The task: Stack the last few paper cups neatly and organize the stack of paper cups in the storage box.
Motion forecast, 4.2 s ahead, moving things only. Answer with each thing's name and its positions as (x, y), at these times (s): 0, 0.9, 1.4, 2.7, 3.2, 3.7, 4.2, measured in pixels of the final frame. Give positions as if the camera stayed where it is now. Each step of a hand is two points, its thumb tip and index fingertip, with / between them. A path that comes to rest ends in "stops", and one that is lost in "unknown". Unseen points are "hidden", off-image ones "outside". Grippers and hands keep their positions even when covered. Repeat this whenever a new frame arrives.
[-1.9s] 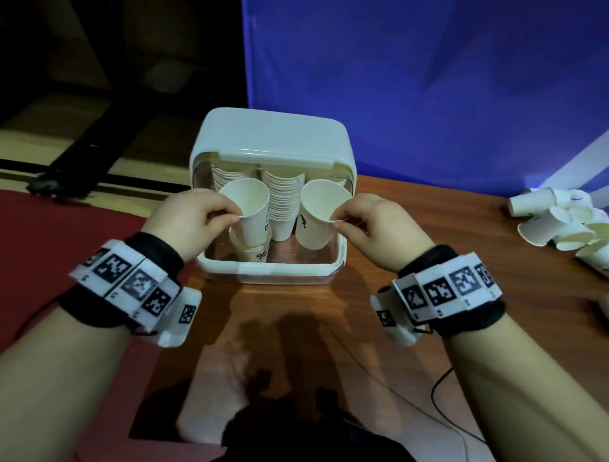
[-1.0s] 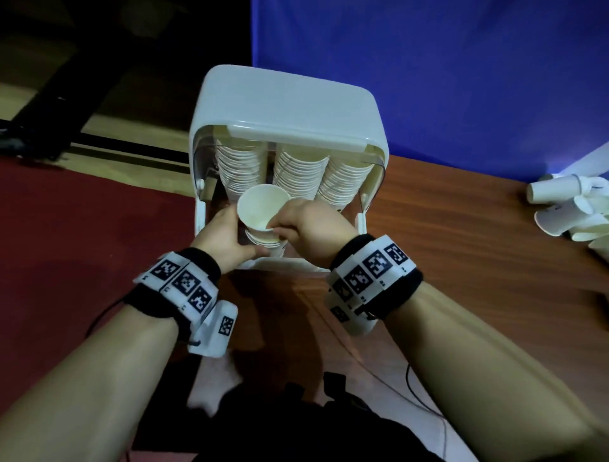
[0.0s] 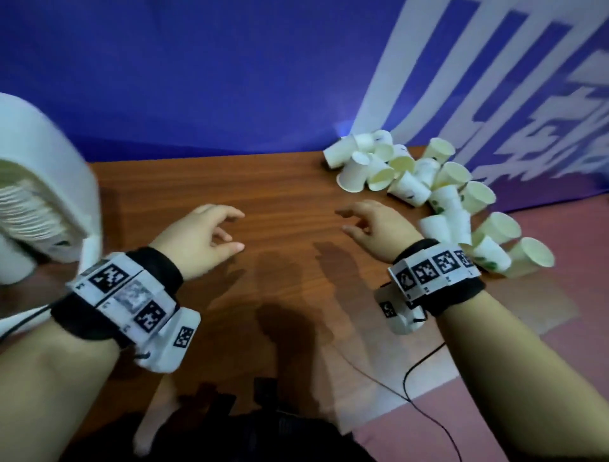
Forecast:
paper cup with green dots: (489, 254) (478, 212) (395, 199) outside hidden hidden hidden
white paper cup with black lettering: (459, 227) (475, 217) (367, 193) outside outside outside hidden
left hand: (252, 240)/(253, 212) (427, 216)/(425, 216) (297, 206)/(307, 208) outside outside outside (337, 239)/(332, 210)
right hand: (348, 225)/(342, 211) (466, 205)/(463, 209) (365, 191)/(359, 192) outside outside outside (403, 229)/(391, 213)

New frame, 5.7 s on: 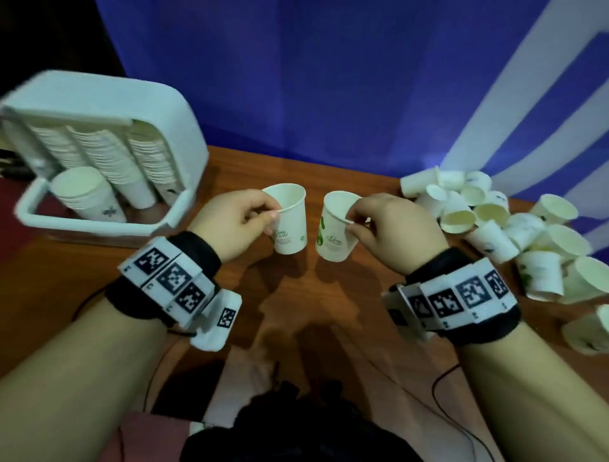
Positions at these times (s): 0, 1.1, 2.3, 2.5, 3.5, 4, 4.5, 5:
paper cup with small green text: (287, 218) (20, 167) hidden hidden hidden hidden hidden hidden
paper cup with green leaf print: (337, 226) (12, 129) (30, 170) hidden hidden hidden hidden hidden
paper cup with green and pink logo: (540, 274) (540, 274) (540, 274) (540, 274) (547, 273) (564, 248) (316, 190) (12, 144)
paper cup with round blue and yellow emblem: (588, 331) (588, 331) (588, 331) (588, 331) outside outside (368, 217) (122, 172)
left hand: (272, 212)/(281, 214) (76, 201)/(70, 180) (152, 193)/(153, 158) (256, 205)/(264, 179) (556, 268)/(544, 246) (555, 233)/(559, 229) (300, 176)/(304, 176) outside
right hand: (343, 221)/(342, 215) (47, 143)/(63, 147) (218, 209)/(221, 180) (344, 230)/(348, 202) outside outside (368, 215)/(373, 212) (129, 172)/(141, 171)

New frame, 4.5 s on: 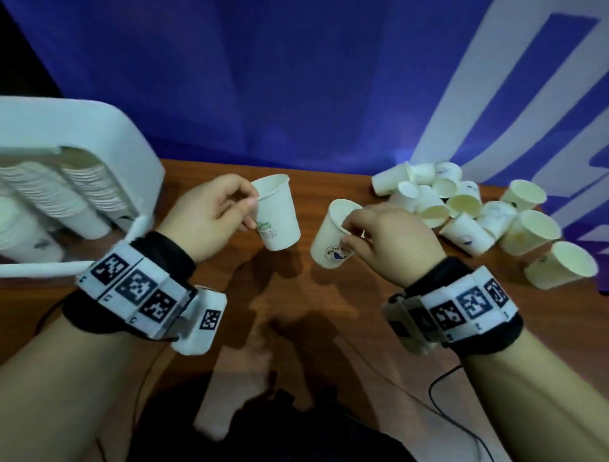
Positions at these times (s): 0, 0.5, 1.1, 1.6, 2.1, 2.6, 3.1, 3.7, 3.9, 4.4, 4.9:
paper cup with green and pink logo: (275, 212) outside outside outside hidden hidden hidden hidden hidden hidden hidden
paper cup with round blue and yellow emblem: (336, 234) outside outside outside outside outside hidden hidden hidden hidden hidden
white paper cup with dark round print: (467, 234) (467, 234) (467, 234) (467, 234) (467, 234) (467, 234) (467, 234) (467, 234) (474, 236) (465, 217) (134, 226)
paper cup with black cartoon figure: (559, 266) (559, 266) (559, 266) (559, 266) (559, 266) (559, 266) (559, 266) (558, 262) (552, 260) (521, 238) (240, 235)
left hand: (256, 198)/(259, 199) outside outside outside (17, 239)/outside outside (222, 228)/(228, 205) (469, 234)/(453, 214) (470, 235)/(458, 223) (455, 212)/(455, 205) (116, 221)/(125, 224)
right hand: (335, 232)/(341, 227) (54, 214)/(71, 210) outside/(9, 198) outside outside outside (306, 235)/(303, 208) (564, 260)/(560, 255) (564, 256)/(561, 259) (542, 229)/(539, 230) (249, 227)/(254, 222)

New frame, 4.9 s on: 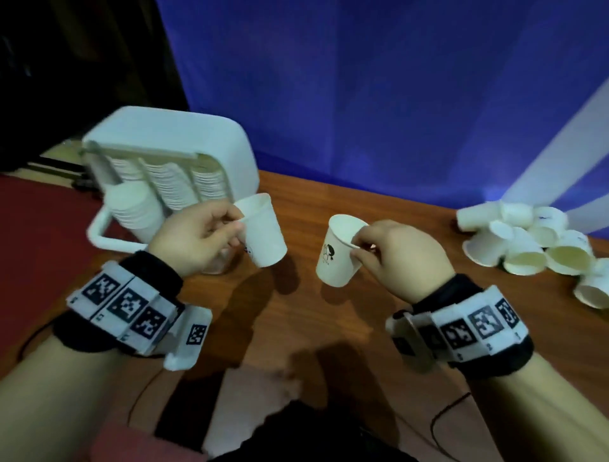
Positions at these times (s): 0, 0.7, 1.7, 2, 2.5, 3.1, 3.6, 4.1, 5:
white paper cup with dark round print: (261, 230) (191, 228) (197, 235) hidden hidden hidden hidden hidden hidden
paper cup with black cartoon figure: (340, 251) (141, 168) (182, 207) (188, 216) (200, 217) hidden hidden hidden hidden
paper cup with Bear drawing: (487, 243) (487, 243) (487, 243) (487, 243) (487, 243) (491, 241) (481, 243) (375, 210) (208, 211)
white paper cup with yellowish inside: (523, 252) (523, 252) (523, 252) (523, 252) (523, 252) (524, 248) (534, 260) (469, 249) (247, 195)
left hand: (249, 223)/(254, 226) (185, 238)/(192, 237) (206, 241)/(198, 216) (203, 242)/(197, 211) (283, 239)/(286, 210) (507, 246)/(500, 213) (507, 241)/(503, 211) (387, 239)/(359, 195) (205, 231)/(192, 201)
right hand: (354, 245)/(355, 241) (187, 193)/(201, 201) (201, 223)/(204, 220) (201, 237)/(207, 232) (322, 238)/(322, 215) (556, 260)/(551, 249) (575, 241)/(568, 239) (501, 226)/(498, 225) (252, 169)/(255, 170)

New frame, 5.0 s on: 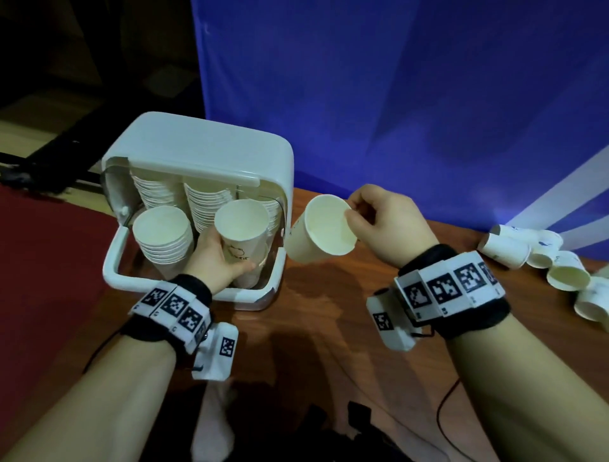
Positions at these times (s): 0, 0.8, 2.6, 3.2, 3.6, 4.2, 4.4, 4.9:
white paper cup with yellowish inside: (321, 230) (245, 256) hidden hidden hidden hidden hidden hidden
paper cup with small animal drawing: (504, 250) (504, 250) (503, 253) (358, 229) (246, 229) (251, 266) hidden hidden
paper cup with rabbit drawing: (594, 298) hidden (577, 293) (410, 235) (321, 225) (259, 234) (255, 257) hidden
left hand: (258, 266)/(233, 228) (260, 286)/(246, 238) (530, 273)/(512, 239) (401, 262)/(366, 206) (267, 258)/(237, 206) (262, 282)/(244, 235) (260, 282)/(242, 237) (336, 266)/(316, 227)
right hand: (346, 207)/(345, 207) (274, 243)/(271, 236) outside (463, 242)/(456, 241) (343, 227)/(340, 224) (274, 240)/(266, 238) (270, 272)/(263, 273) (368, 267)/(355, 244)

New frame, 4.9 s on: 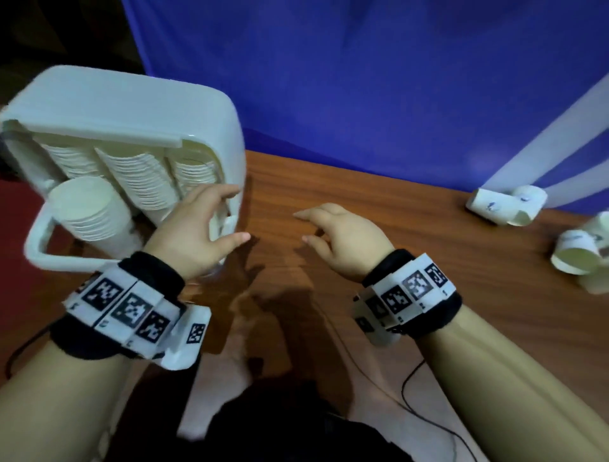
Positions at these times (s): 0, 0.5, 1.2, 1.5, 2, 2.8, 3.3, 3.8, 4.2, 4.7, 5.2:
paper cup with cartoon eyes: (576, 251) (576, 251) (566, 255) (568, 248) (367, 248) (181, 217) (186, 232) hidden hidden hidden hidden
paper cup with yellow print: (597, 278) (597, 278) outside outside (446, 266) (230, 187) (159, 190) (181, 224) (192, 224) hidden hidden
paper cup with blue logo: (526, 204) (526, 204) (526, 204) (526, 204) (526, 204) (526, 204) (526, 204) (526, 204) (526, 204) (526, 204) (571, 325)
left hand: (261, 234)/(248, 193) (538, 247)/(547, 233) (552, 244)/(544, 237) (551, 234)/(546, 232) (336, 238)/(341, 211) (160, 203)/(165, 184) (191, 249)/(186, 212) (180, 244)/(161, 192) (307, 243)/(307, 202) (525, 256)/(534, 234) (497, 227)/(501, 219)
right hand: (307, 234)/(296, 209) outside outside outside (466, 260)/(459, 249) (260, 192)/(265, 186) (180, 195)/(179, 190) (211, 235)/(204, 229) (370, 235)/(362, 216) outside (604, 309)/(602, 302)

